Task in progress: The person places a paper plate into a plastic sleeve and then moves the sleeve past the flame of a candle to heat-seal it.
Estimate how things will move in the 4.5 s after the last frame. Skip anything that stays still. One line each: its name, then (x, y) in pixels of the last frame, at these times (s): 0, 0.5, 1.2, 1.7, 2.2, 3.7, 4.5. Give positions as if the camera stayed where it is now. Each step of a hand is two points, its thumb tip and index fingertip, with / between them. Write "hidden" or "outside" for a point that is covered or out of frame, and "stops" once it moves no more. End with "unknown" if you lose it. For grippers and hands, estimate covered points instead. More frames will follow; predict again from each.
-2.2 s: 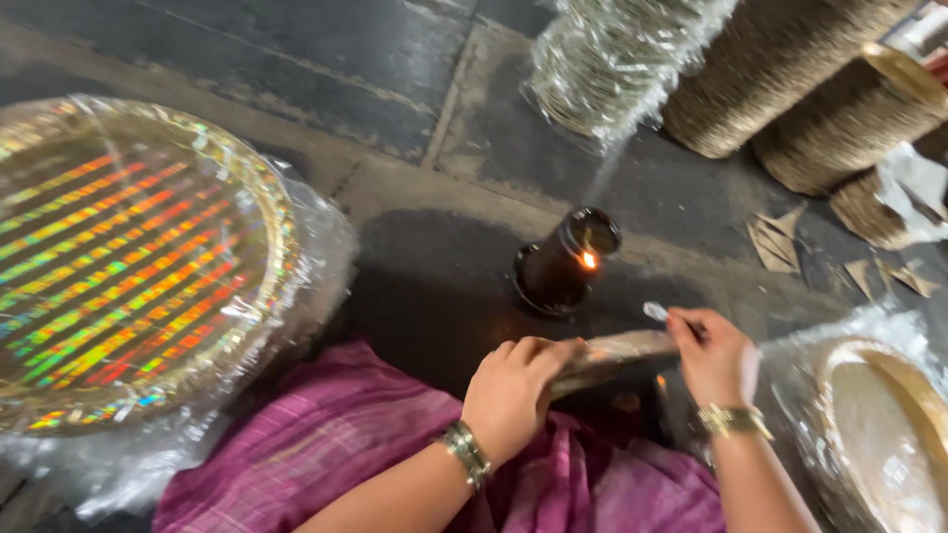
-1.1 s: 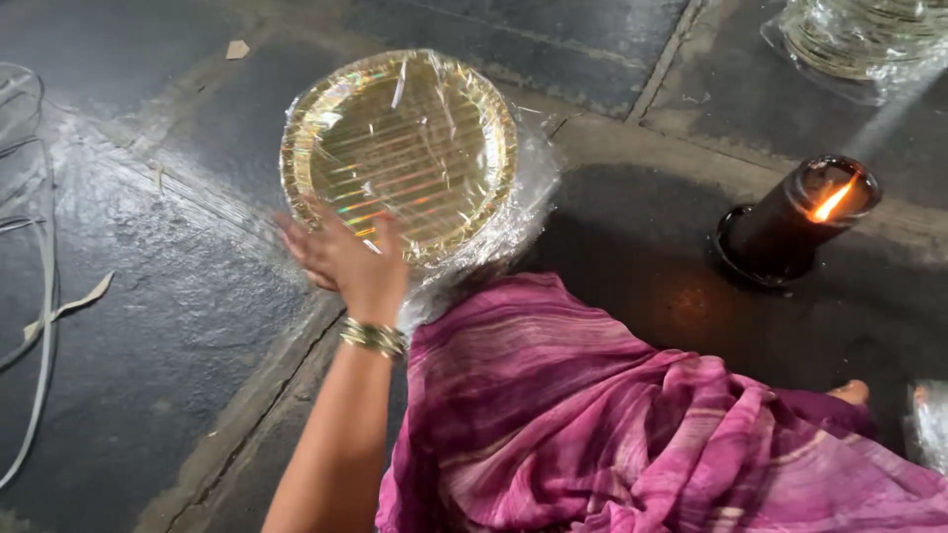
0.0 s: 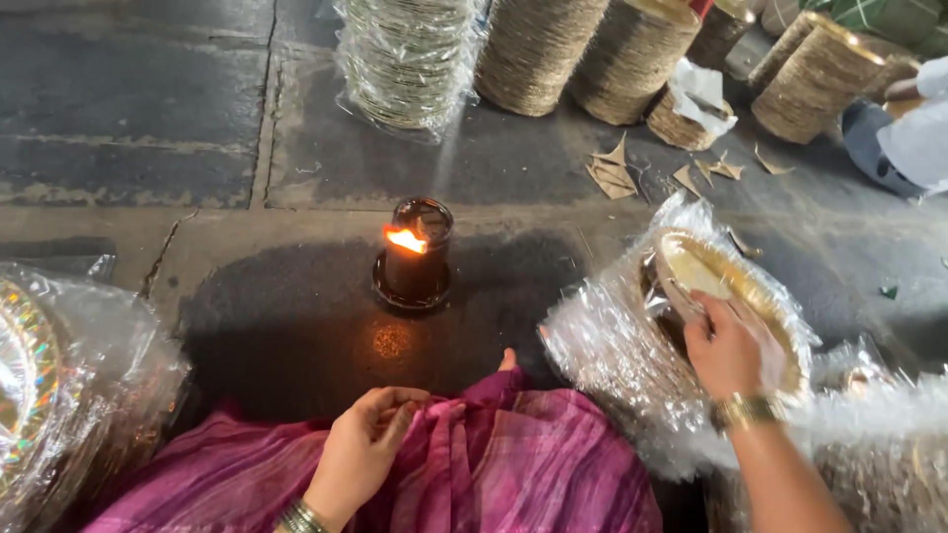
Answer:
orange-gold paper plate in plastic sleeve: (729, 308) (452, 383) (431, 345) (503, 378) (489, 377) (405, 418) (374, 310)
left hand: (409, 407)/(421, 396) (358, 358)/(362, 314) (357, 367)/(364, 336) (388, 403)/(406, 373) (512, 310)/(501, 329) outside (380, 340)/(373, 324)
right hand: (690, 326)/(688, 302) (574, 309)/(600, 259) (519, 344)/(498, 311) (600, 284)/(558, 293) (533, 330)/(526, 287) (567, 397)/(528, 368) (453, 231)/(460, 231)

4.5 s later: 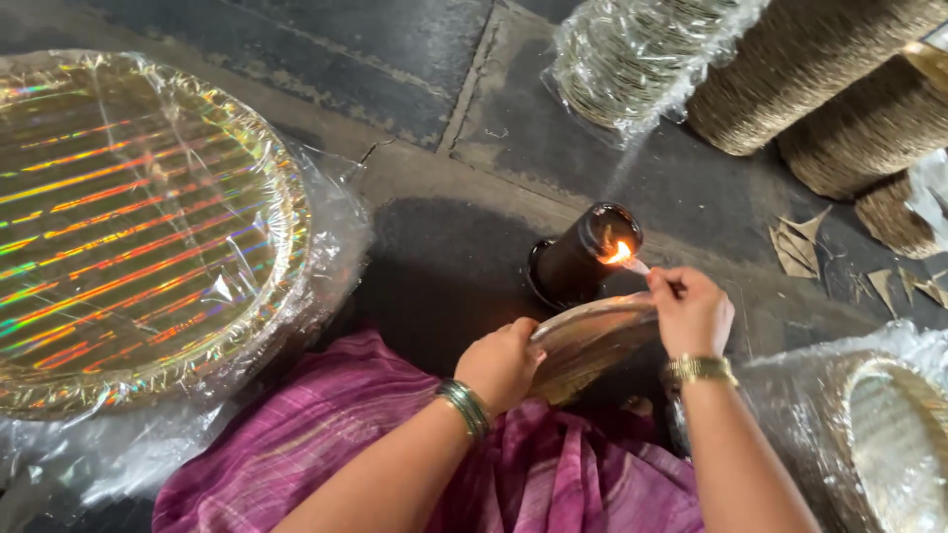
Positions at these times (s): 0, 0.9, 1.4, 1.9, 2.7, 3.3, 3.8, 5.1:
orange-gold paper plate in plastic sleeve: (592, 341) (609, 475) (292, 205) (307, 279) stops
holographic striped paper plate in plastic sleeve: (904, 444) (904, 444) hidden hidden (590, 497) (560, 370) (600, 393) (558, 336)
left hand: (545, 355)/(539, 335) outside (128, 323)/outside (407, 348)/(411, 312) (541, 419)/(547, 407) (495, 353)/(514, 329) (516, 365)/(501, 364) (535, 411)/(545, 321)
right hand: (654, 275)/(659, 277) outside/(687, 491) unknown

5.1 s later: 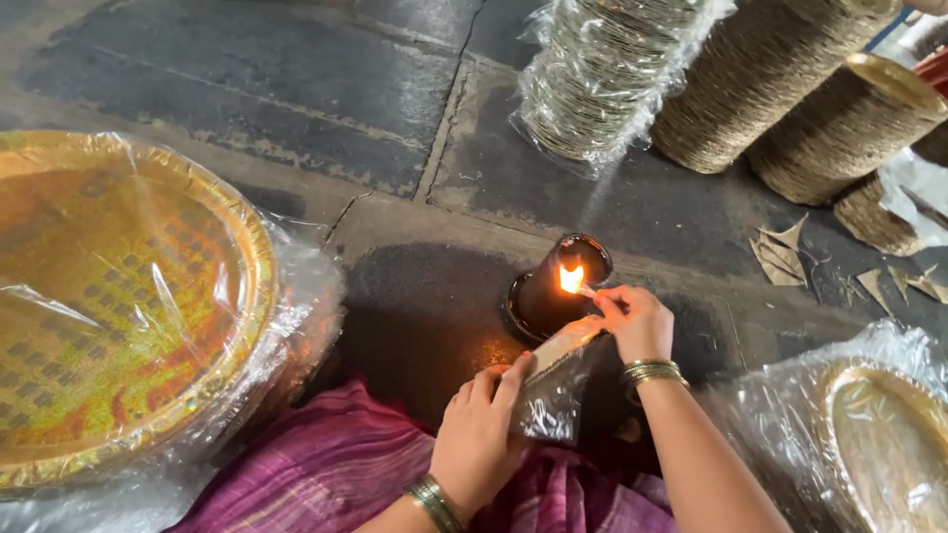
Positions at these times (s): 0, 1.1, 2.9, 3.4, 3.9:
holographic striped paper plate in plastic sleeve: (555, 370) (578, 467) (181, 254) (195, 288) (280, 263)
left hand: (530, 451)/(531, 358) outside/(627, 532) (70, 413)/outside (313, 376)/(313, 335) (347, 251)/(319, 218)
right hand: (603, 298)/(609, 294) outside/(650, 488) unknown

